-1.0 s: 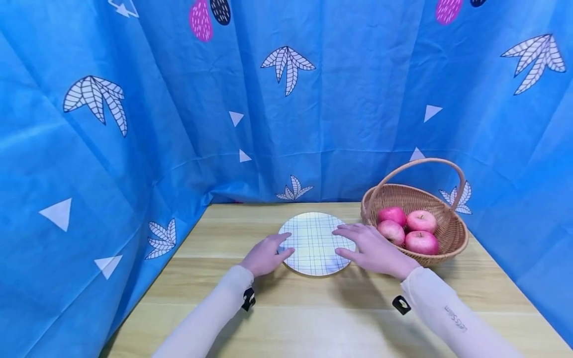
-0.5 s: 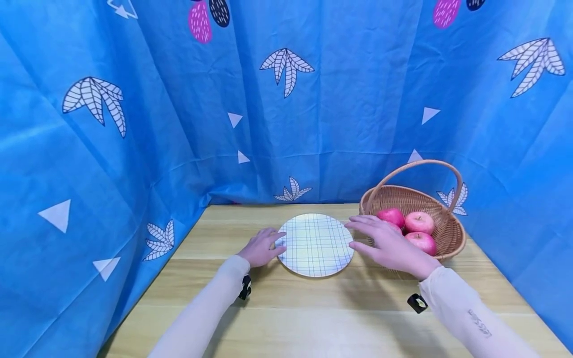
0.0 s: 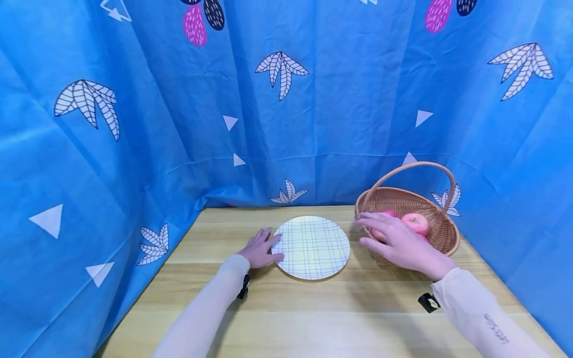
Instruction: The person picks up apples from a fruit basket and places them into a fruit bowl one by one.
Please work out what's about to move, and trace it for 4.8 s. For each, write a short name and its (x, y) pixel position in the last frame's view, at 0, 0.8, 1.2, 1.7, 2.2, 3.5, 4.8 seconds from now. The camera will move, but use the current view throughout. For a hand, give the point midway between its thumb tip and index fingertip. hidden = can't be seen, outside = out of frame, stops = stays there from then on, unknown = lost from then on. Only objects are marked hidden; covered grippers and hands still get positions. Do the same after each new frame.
right hand: (355, 233) (375, 223) (380, 220) (392, 208) (397, 196) (398, 183) (411, 196)

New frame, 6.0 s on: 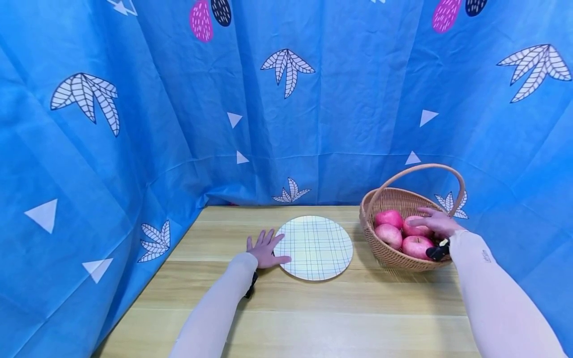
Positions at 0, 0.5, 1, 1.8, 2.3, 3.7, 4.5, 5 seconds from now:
pale pink apple: (417, 227) (416, 227) (415, 227) (413, 224) (415, 223) (418, 219) (421, 213) (423, 215)
right hand: (410, 216) (411, 221) (405, 225) (405, 221) (406, 219) (410, 213) (415, 206) (417, 208)

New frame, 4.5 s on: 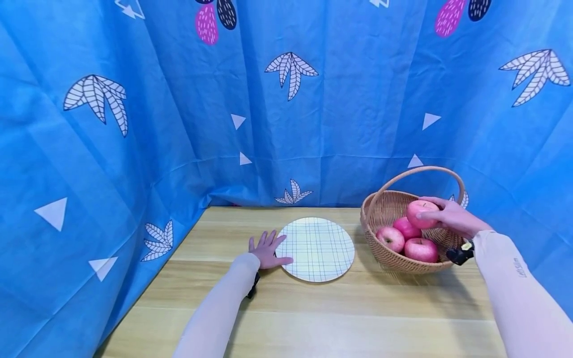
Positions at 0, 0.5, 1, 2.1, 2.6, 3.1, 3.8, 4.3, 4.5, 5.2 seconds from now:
pale pink apple: (423, 214) (425, 216) (426, 218) (410, 225) (399, 229) (382, 229) (360, 227) (346, 226) (340, 226) (324, 224)
right hand: (417, 207) (418, 209) (419, 211) (402, 219) (391, 223) (374, 226) (351, 222) (336, 221) (331, 222) (315, 219)

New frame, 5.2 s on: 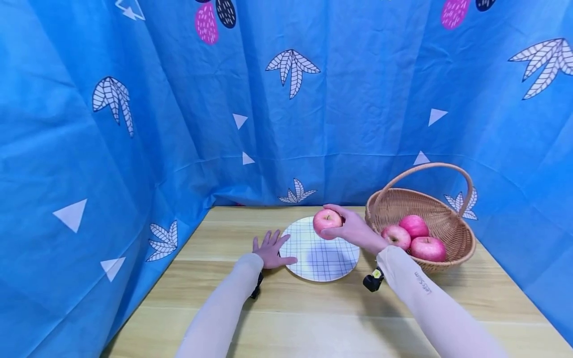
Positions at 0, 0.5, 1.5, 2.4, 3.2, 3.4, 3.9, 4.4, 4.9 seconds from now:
pale pink apple: (328, 224) (324, 223) (314, 227) (312, 228) (309, 226) (307, 226) stops
right hand: (318, 219) (316, 218) (307, 222) (307, 223) (304, 224) (303, 223) (300, 222) (300, 222) (306, 224)

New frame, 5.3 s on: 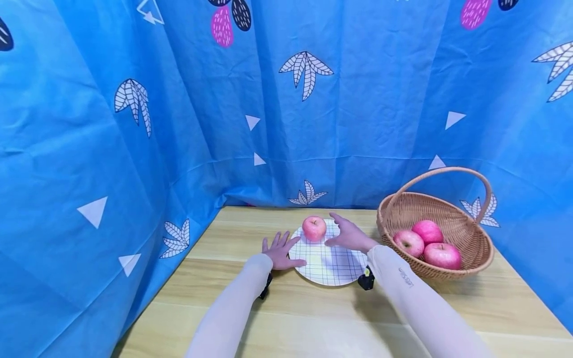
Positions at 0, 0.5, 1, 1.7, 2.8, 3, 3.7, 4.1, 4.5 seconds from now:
right hand: (324, 228) (331, 230) (347, 232) (375, 229) (408, 216) (411, 215) (417, 209) (420, 210) (422, 212)

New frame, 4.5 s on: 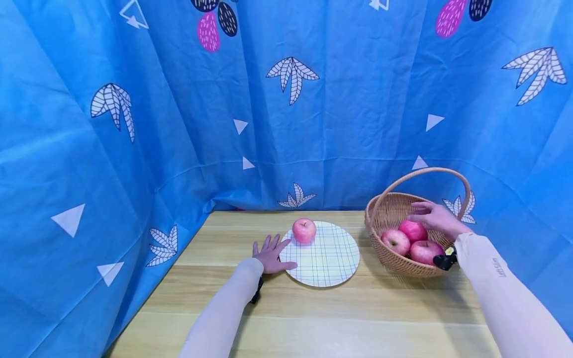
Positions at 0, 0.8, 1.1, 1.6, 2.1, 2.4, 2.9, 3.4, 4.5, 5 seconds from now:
right hand: (406, 211) (406, 218) (405, 220) (405, 223) (403, 225) (406, 225) (404, 224) (402, 227) stops

